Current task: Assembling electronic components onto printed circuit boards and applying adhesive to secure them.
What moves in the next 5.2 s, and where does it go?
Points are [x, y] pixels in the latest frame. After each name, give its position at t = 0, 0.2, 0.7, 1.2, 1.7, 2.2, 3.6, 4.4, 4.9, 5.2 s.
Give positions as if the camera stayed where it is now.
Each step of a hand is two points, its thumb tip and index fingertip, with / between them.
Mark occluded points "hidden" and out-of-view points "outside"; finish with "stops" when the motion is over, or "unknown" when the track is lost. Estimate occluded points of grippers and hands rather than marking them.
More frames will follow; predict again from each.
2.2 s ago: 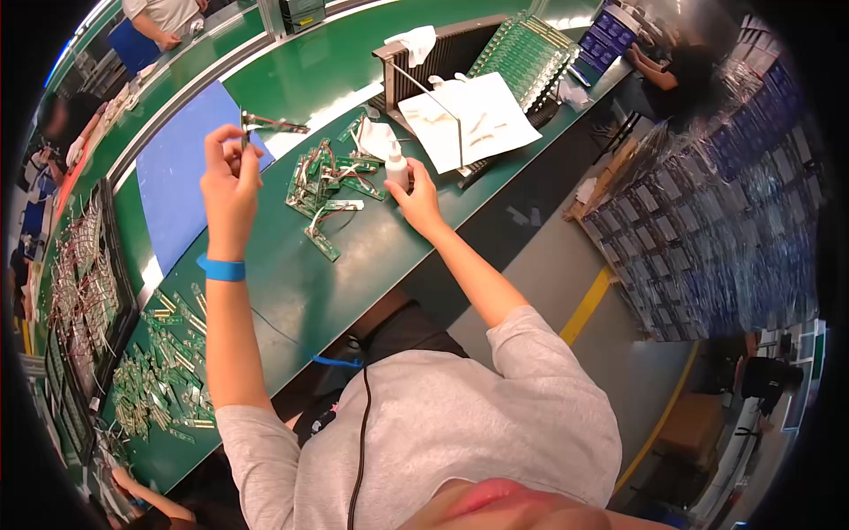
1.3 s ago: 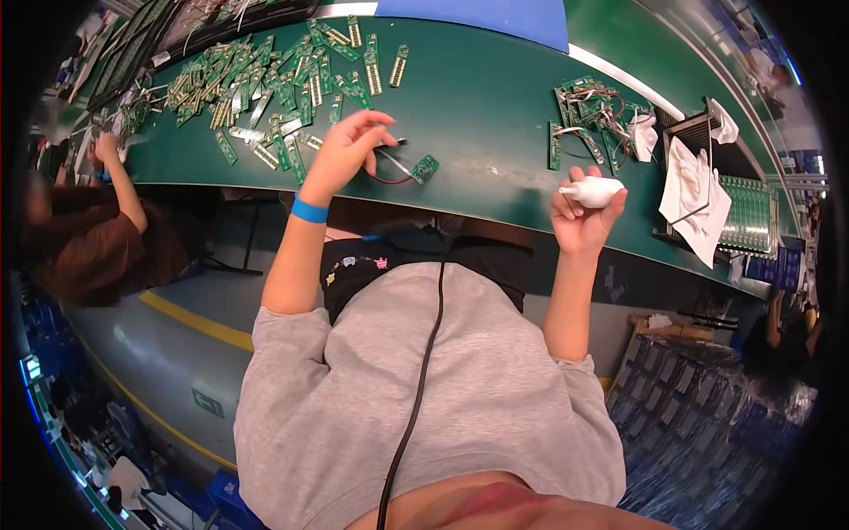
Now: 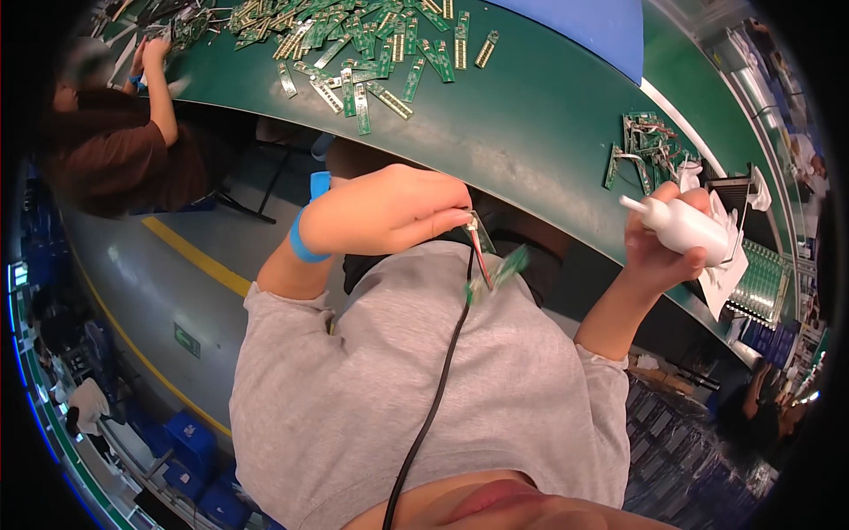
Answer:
white glue bottle: [683, 228] [641, 236] [601, 262] [577, 259] [572, 254] [570, 253] [570, 248] [605, 191] [600, 176] [608, 189]
wired pair of green circuit boards: [488, 258] [497, 232] [514, 214] [507, 211] [500, 210] [500, 211] [500, 209] [509, 180] [528, 170] [537, 167]
left hand: [463, 218]/[458, 210] [465, 188]/[456, 192] [481, 155]/[477, 172] [497, 154]/[487, 169] [492, 151]/[482, 166] [495, 154]/[482, 171] [494, 158]/[479, 172] [496, 118]/[489, 144] [491, 158]/[505, 176] [497, 162]/[503, 165]
right hand: [703, 260]/[678, 208] [622, 254]/[637, 213] [550, 304]/[593, 242] [516, 287]/[571, 242] [514, 278]/[572, 235] [513, 273]/[567, 233] [518, 267]/[565, 235] [650, 176]/[588, 196] [636, 159]/[584, 179] [647, 178]/[592, 183]

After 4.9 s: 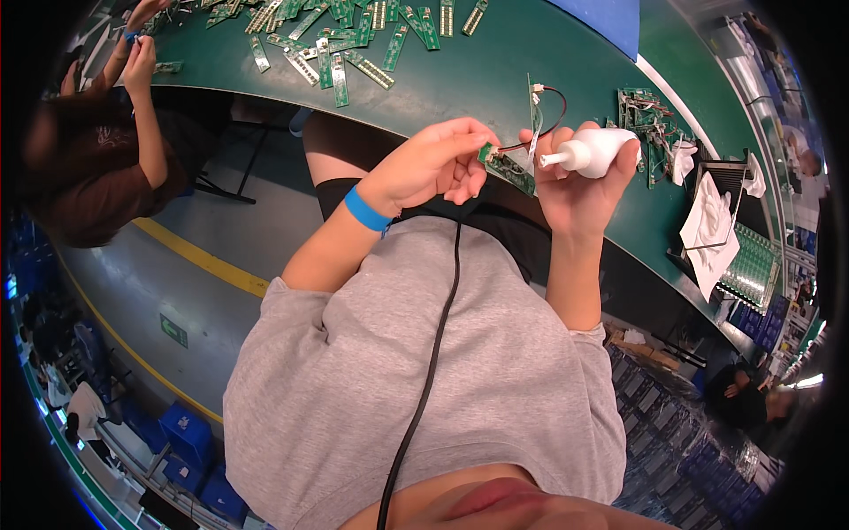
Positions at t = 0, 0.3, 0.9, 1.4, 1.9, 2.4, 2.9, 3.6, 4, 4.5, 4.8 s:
white glue bottle: [600, 151] [608, 165] [634, 195] [600, 155] [587, 147] [585, 143] [685, 200] [667, 235] [679, 249] [686, 233] [681, 216]
wired pair of green circuit boards: [523, 143] [532, 139] [530, 126] [533, 121] [532, 121] [529, 125] [560, 58] outside outside hidden hidden
wired pair of green circuit boards: [620, 141] [620, 141] [620, 141] [620, 141] [620, 141] [620, 141] [620, 141] [641, 141] [668, 110] [641, 113] [597, 154]
left hand: [481, 129]/[495, 148] [487, 133]/[493, 137] [471, 106]/[478, 94] [487, 117]/[492, 104] [493, 120]/[498, 108] [492, 123]/[496, 111] [517, 27]/[512, 24] [606, 152]/[585, 127] [628, 92]/[629, 80] [611, 84]/[604, 72] [618, 97]/[588, 69]
right hand: [638, 136]/[582, 154] [649, 156]/[590, 159] [649, 200]/[628, 174] [571, 134]/[577, 132] [556, 124]/[562, 122] [559, 120]/[563, 120] [711, 208]/[689, 182] [684, 241]/[673, 225] [696, 264]/[673, 231] [705, 246]/[684, 216] [688, 224]/[674, 197]

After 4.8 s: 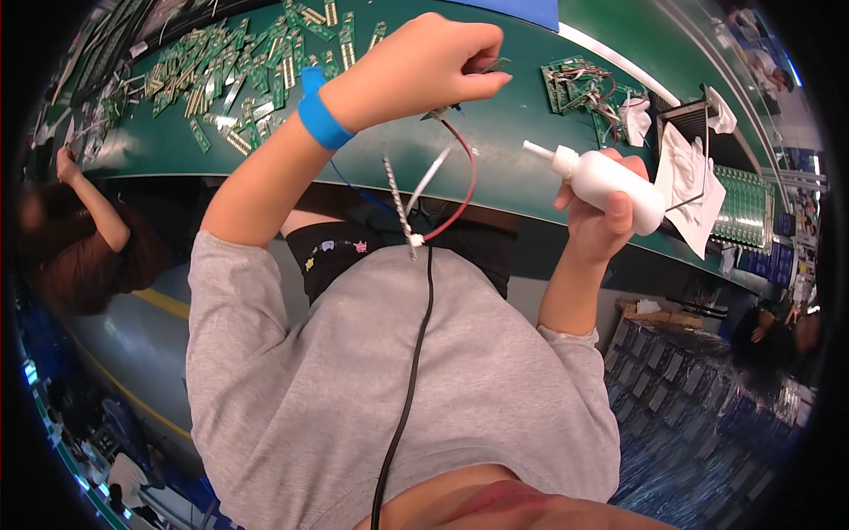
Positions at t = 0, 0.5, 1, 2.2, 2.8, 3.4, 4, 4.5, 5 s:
white glue bottle: [613, 188] [564, 174] [536, 164] [570, 130] [596, 174] [610, 184] [549, 199] [541, 195] [538, 195]
wired pair of green circuit boards: [431, 172] [429, 204] [433, 199] [425, 166] [459, 158] [402, 177] [438, 169] [434, 163] [433, 163]
left hand: [504, 81]/[460, 66] [528, 100]/[478, 95] [531, 101]/[490, 100] [516, 117]/[508, 120] [415, 109]/[426, 121] [439, 107]/[452, 94] [463, 86]/[457, 97] [467, 91]/[459, 103] [461, 99]/[456, 109]
right hand: [619, 196]/[603, 168] [546, 161]/[551, 159] [501, 149]/[517, 142] [614, 114]/[560, 104] [650, 180]/[581, 175] [617, 205]/[590, 154] [510, 218]/[530, 169] [497, 215]/[523, 166] [491, 212]/[522, 165]

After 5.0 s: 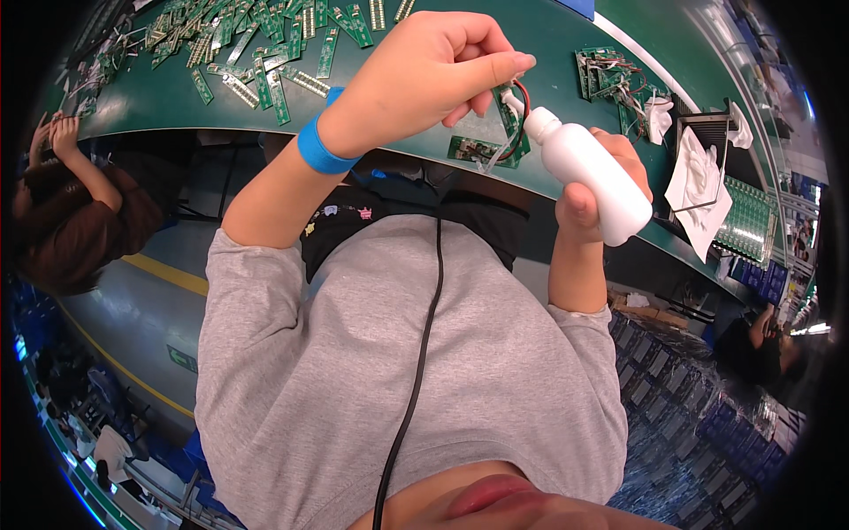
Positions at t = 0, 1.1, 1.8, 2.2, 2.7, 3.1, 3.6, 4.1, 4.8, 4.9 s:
white glue bottle: [593, 179] [690, 196] [668, 204] [676, 204] [680, 175] [687, 188] [671, 170] [681, 192] [628, 163] [621, 160]
wired pair of green circuit boards: [503, 127] outside outside outside outside outside outside hidden hidden hidden
wired pair of green circuit boards: hidden [598, 70] [606, 74] [612, 15] [630, 3] [658, 9] outside [532, 164] [509, 201] [508, 195]
left hand: [527, 67]/[514, 76] outside [580, 67]/[560, 46] [564, 12]/outside outside outside/[518, 4] [455, 47]/[461, 1] [523, 29]/[494, 49] [551, 109]/[521, 124] [547, 106]/[517, 123]
right hand: [548, 190]/[574, 145] [712, 221]/[684, 174] [684, 211]/[674, 181] [682, 219]/[676, 182] [701, 206]/[686, 153] [704, 216]/[683, 165] [698, 192]/[668, 147] [687, 220]/[665, 154] [586, 147]/[613, 131] [579, 143]/[607, 129]

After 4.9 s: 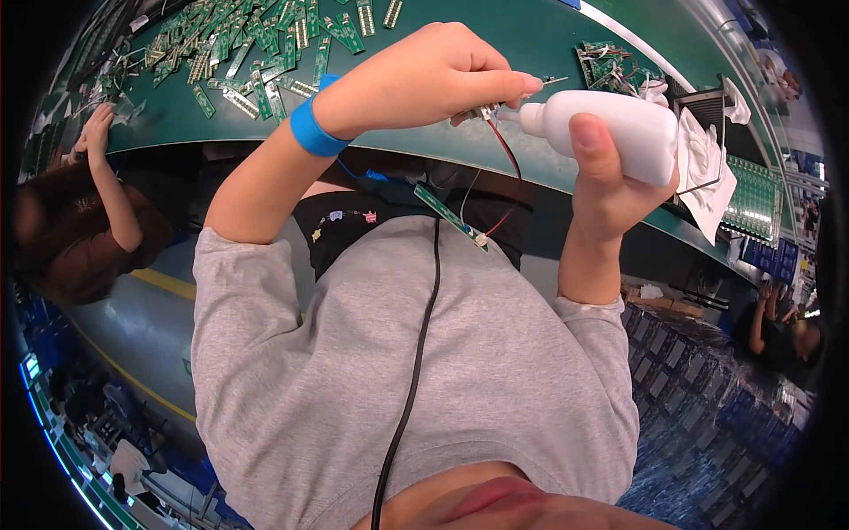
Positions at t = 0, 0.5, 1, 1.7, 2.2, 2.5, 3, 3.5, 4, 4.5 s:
white glue bottle: [606, 134] [590, 127] [589, 123] [582, 126] [659, 125] [626, 100] [599, 99] [636, 100] [636, 136] [657, 149]
wired pair of green circuit boards: [480, 166] [479, 157] [486, 151] [489, 148] [479, 141] [485, 147] [483, 124] [490, 75] [481, 86] [396, 122]
left hand: [531, 91]/[505, 111] [523, 88]/[507, 107] [523, 85]/[504, 107] [521, 85]/[504, 106] [521, 86]/[507, 102] [533, 88]/[523, 114] [496, 62]/[502, 84] [491, 122]/[468, 52] [449, 85]/[451, 62] [443, 82]/[456, 85]
right hand: [561, 120]/[590, 105] [544, 112]/[576, 101] [550, 106]/[579, 96] [535, 112]/[574, 102] [687, 122]/[654, 100] [672, 93]/[620, 71] [634, 82]/[596, 79] [679, 107]/[622, 56] [667, 135]/[631, 118] [700, 167]/[646, 139]

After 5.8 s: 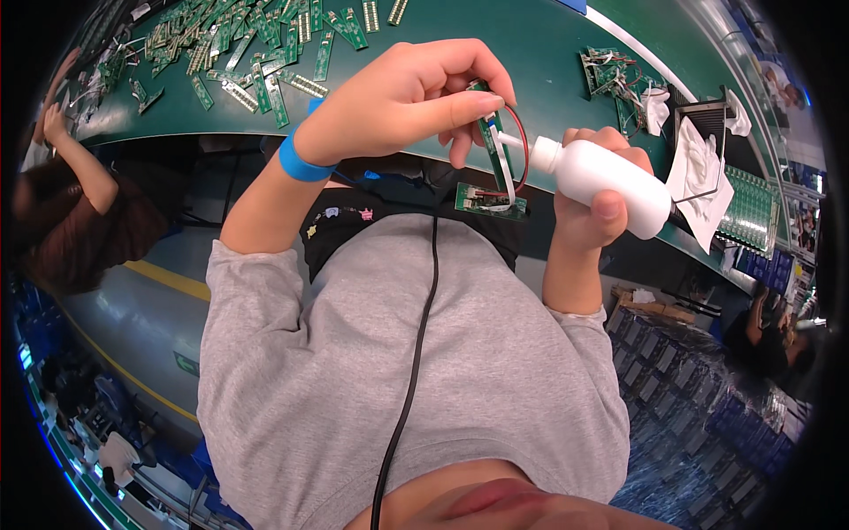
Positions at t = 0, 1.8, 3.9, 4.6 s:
white glue bottle: [608, 184] [579, 183] [650, 202] [646, 203]
left hand: [491, 104]/[501, 103] [488, 109]/[496, 109] [527, 71]/[515, 52] [596, 97]/[582, 75]
right hand: [602, 200]/[598, 171] [551, 192]/[566, 163] [660, 201]/[649, 198] [659, 206]/[655, 188]

